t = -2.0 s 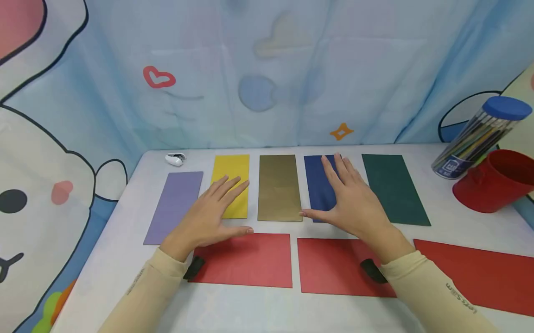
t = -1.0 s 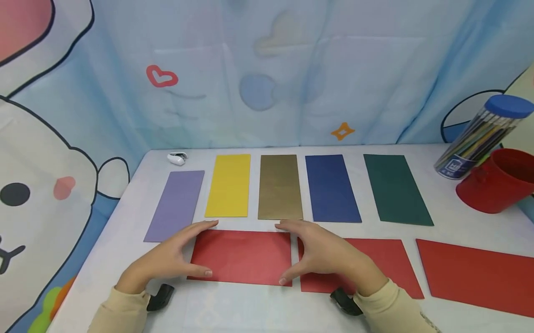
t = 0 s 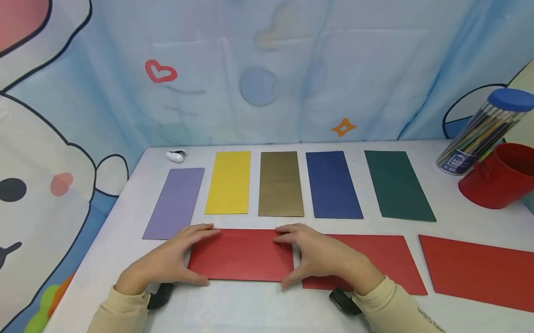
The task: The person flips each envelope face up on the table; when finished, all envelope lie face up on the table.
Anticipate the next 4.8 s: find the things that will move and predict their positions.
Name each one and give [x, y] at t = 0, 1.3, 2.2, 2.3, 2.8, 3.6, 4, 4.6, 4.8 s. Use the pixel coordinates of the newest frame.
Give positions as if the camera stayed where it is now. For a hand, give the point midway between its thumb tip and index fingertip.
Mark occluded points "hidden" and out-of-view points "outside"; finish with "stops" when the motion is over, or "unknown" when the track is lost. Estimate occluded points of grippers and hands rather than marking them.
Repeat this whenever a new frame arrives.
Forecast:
red envelope: [240, 255] [244, 245] [244, 250] [244, 251] [244, 254] stops
left hand: [232, 253] [220, 227] [225, 234] [226, 235] [226, 237] [228, 234] [244, 219] [325, 225] [331, 234]
right hand: [290, 258] [296, 225] [295, 230] [295, 231] [296, 233] [298, 232] [310, 227] [328, 226] [334, 230]

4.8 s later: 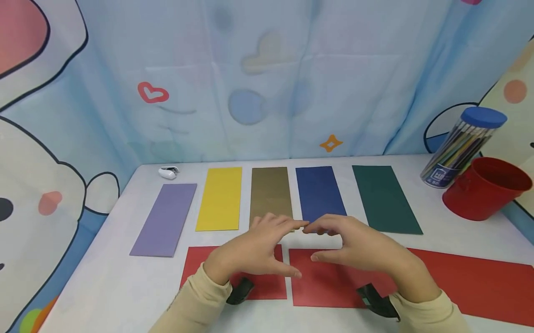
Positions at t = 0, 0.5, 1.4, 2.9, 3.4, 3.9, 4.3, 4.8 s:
left hand: [319, 246] [323, 264] [324, 276] [319, 250] [318, 253] stops
right hand: [321, 242] [362, 255] [389, 269] [391, 244] [389, 249] [387, 250] stops

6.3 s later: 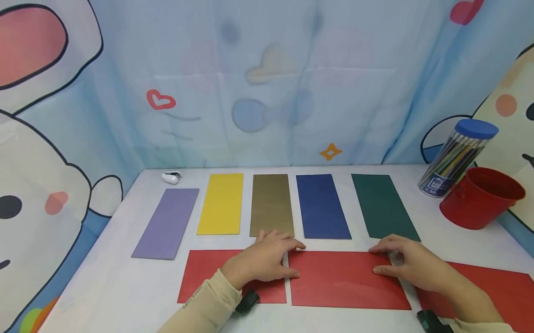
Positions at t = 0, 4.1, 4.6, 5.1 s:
red envelope: [476, 294] [481, 299] [481, 296] [447, 277]
left hand: [316, 259] [431, 277] [431, 275] [396, 245]

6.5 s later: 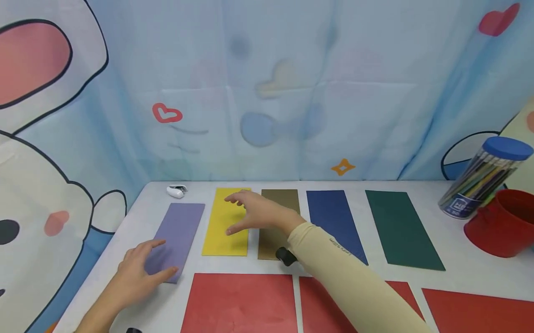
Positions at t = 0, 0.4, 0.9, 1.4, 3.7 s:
purple envelope: [174, 240] [174, 240] [174, 240] [174, 241] [172, 253]
left hand: [191, 252] [191, 256] [190, 259] [191, 265] [173, 264]
right hand: [242, 214] [215, 216] [209, 219] [212, 223] [191, 219]

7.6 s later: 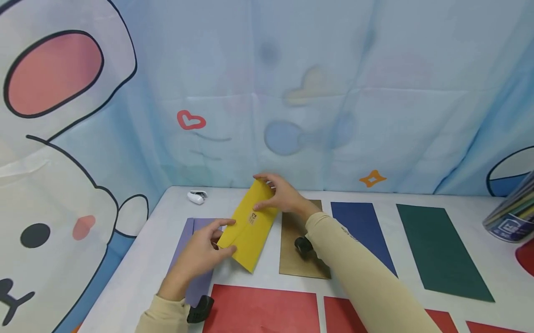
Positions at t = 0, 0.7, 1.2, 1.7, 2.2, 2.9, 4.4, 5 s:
yellow envelope: [250, 226] [249, 232] [250, 239] stops
gold envelope: [302, 239] [302, 239] [302, 239] [302, 239] [302, 239] [302, 239] [304, 234] [294, 224]
left hand: [252, 232] [251, 240] [253, 248] [254, 253] [256, 256] [297, 259] [314, 257] [300, 227]
right hand: [269, 191] [263, 200] [262, 208] [263, 210] [270, 206] [321, 202] [326, 207] [320, 189]

